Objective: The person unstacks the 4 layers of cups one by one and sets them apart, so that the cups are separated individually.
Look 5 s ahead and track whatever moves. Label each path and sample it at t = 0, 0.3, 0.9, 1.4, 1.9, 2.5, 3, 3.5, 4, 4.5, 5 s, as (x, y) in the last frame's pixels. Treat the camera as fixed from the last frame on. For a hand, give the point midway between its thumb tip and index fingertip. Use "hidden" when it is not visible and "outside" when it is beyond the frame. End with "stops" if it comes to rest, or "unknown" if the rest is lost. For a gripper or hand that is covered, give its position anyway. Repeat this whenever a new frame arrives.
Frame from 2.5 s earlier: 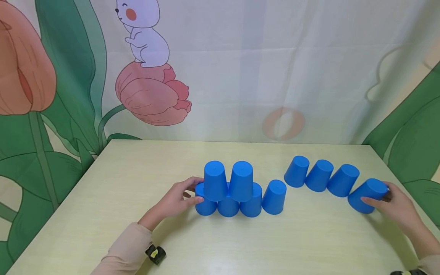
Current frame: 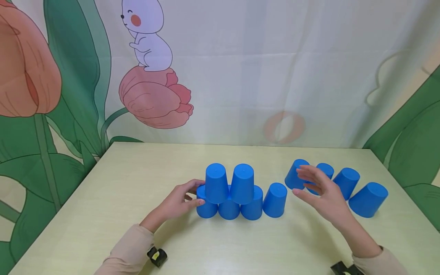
blue plastic cup: (242, 184) (242, 184) (242, 184) (242, 184) (242, 183) (243, 185) (252, 185) (266, 187) (283, 189) (302, 190) (310, 188)
right hand: (290, 174) (279, 174) (261, 177) (250, 178) (242, 176) (242, 177) (250, 178) (264, 179) (280, 180) (299, 180) (306, 178)

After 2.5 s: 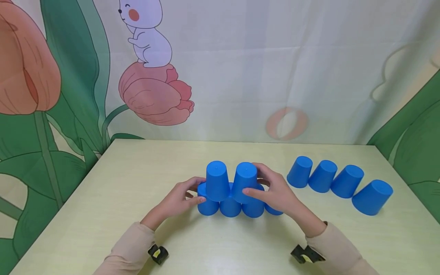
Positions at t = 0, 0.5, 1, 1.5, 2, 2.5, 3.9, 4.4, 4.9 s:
blue plastic cup: (244, 183) (253, 183) (267, 186) (284, 188) (304, 189) (312, 187) (307, 190) stops
right hand: (243, 175) (251, 176) (266, 177) (281, 178) (301, 178) (308, 175) (306, 176) (308, 172) (292, 174)

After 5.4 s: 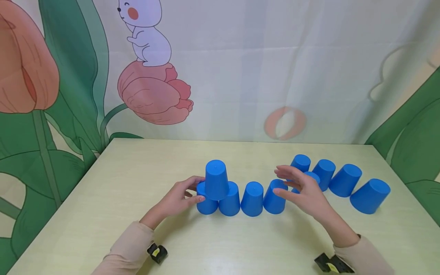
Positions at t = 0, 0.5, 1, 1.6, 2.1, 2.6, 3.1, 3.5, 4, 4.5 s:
blue plastic cup: (217, 180) (217, 180) (217, 180) (216, 179) (217, 180) (224, 180) (238, 178) (251, 176) (270, 174) (292, 173)
right hand: (271, 174) (252, 172) (233, 171) (216, 170) (216, 170) (223, 171) (236, 168) (249, 167) (267, 165) (287, 163)

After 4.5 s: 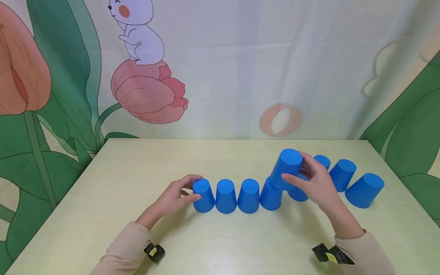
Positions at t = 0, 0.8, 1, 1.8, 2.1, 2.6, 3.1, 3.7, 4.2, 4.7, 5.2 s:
blue plastic cup: (286, 170) (323, 171) (330, 171) (333, 177) (330, 185) (325, 191) stops
right hand: (282, 160) (318, 161) (324, 162) (330, 166) (325, 173) (317, 178) (311, 170) (288, 174) (272, 179) (265, 181) (272, 183)

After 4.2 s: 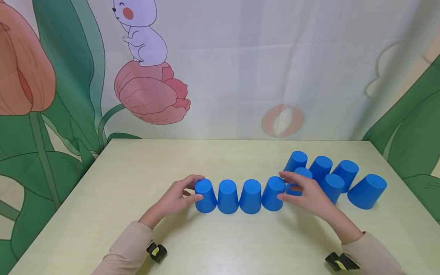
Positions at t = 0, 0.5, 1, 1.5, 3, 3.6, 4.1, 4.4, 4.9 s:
blue plastic cup: (273, 194) (273, 194) (279, 198) (299, 202) (355, 207) (351, 203) stops
right hand: (274, 180) (267, 181) (274, 183) (294, 186) (345, 189) (344, 181) (324, 175) (300, 177) (268, 180)

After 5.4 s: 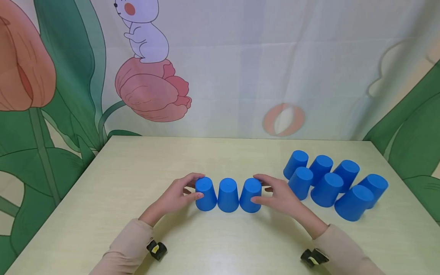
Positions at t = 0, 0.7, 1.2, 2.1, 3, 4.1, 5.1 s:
blue plastic cup: (250, 196) (252, 197) (266, 199) (301, 202) (306, 204) stops
right hand: (249, 183) (248, 184) (262, 186) (296, 187) (296, 179) (231, 181) (221, 183)

